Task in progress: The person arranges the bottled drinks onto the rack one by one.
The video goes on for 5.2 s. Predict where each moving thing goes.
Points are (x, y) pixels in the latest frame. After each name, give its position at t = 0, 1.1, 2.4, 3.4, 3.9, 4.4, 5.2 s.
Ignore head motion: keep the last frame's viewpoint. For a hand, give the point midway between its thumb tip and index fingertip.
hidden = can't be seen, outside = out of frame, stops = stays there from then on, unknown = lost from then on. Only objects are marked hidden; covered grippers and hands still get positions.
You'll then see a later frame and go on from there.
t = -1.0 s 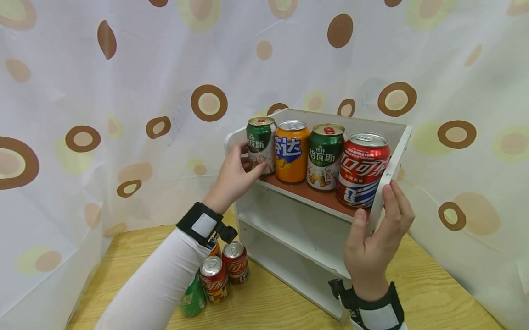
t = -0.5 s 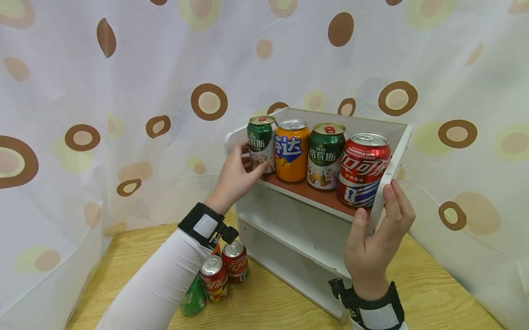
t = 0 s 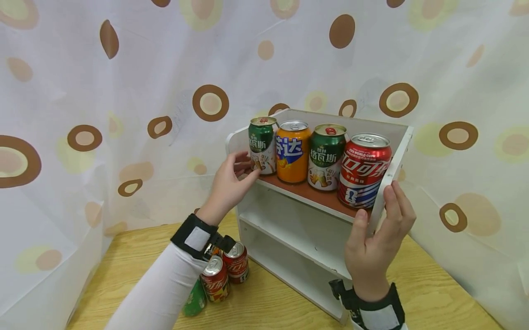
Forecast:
green Sprite can: (195, 300) (195, 300) (195, 300) (189, 290) stops
left hand: (260, 162) (210, 226) (189, 270) (198, 277) (198, 280) (201, 283) (201, 284)

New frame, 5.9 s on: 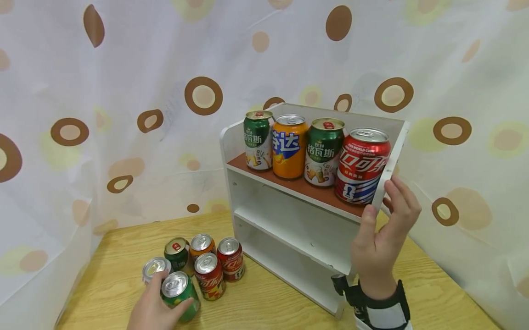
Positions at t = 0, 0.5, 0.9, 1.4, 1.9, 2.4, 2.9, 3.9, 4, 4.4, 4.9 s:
green Sprite can: (180, 296) (179, 295) (183, 281) (196, 255) (209, 237) (225, 226) (241, 221) (258, 212) (260, 213) (264, 212) (267, 212)
left hand: (193, 283) (191, 282) (196, 266) (206, 240) (221, 222) (234, 212) (249, 206) (267, 198) (269, 199) (273, 198) (276, 197)

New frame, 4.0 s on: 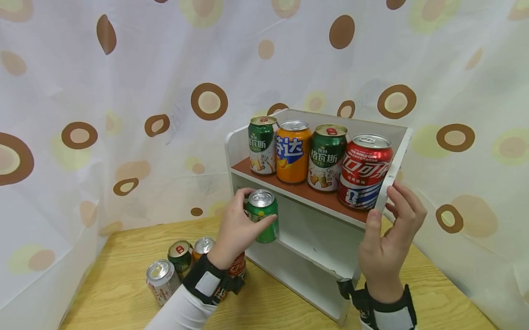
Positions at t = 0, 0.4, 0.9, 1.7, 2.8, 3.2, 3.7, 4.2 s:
green Sprite can: (263, 216) (267, 216) (270, 215) (273, 213) stops
left hand: (272, 202) (276, 202) (279, 201) (281, 198) (283, 196) (283, 197) (279, 201) (279, 207)

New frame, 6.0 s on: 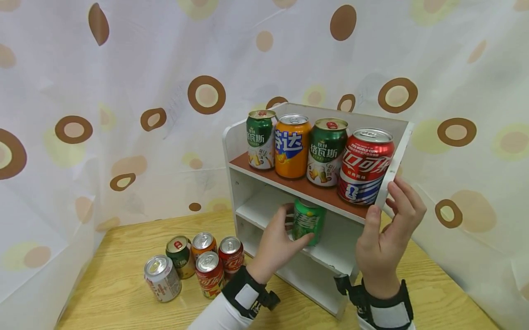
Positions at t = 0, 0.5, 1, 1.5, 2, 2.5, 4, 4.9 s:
green Sprite can: (308, 222) (320, 226) (329, 230) (338, 233) (343, 236) stops
left hand: (309, 217) (320, 222) (329, 226) (336, 228) (342, 230) (343, 231) (262, 227) (249, 243)

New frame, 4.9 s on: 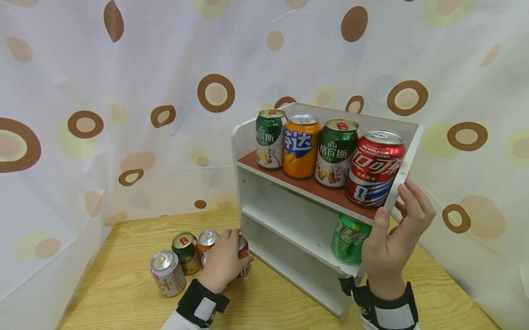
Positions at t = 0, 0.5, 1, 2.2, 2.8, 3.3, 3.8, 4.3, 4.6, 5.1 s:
red Coca-Cola can: (242, 255) (242, 255) (243, 255) (243, 255) (248, 245) (251, 237) (256, 226) (264, 219) (269, 216) (273, 212)
left hand: (254, 242) (252, 244) (251, 245) (255, 244) (260, 235) (264, 224) (268, 214) (277, 208) (281, 205) (284, 203)

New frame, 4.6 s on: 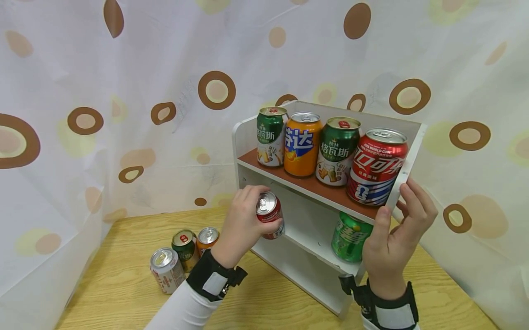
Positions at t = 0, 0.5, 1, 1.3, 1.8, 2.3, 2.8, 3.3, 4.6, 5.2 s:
red Coca-Cola can: (269, 215) (273, 212) (274, 212) (276, 211) (278, 209) (279, 208) stops
left hand: (281, 204) (284, 202) (285, 198) (286, 196) (288, 196) (289, 196) (290, 193) (285, 195) stops

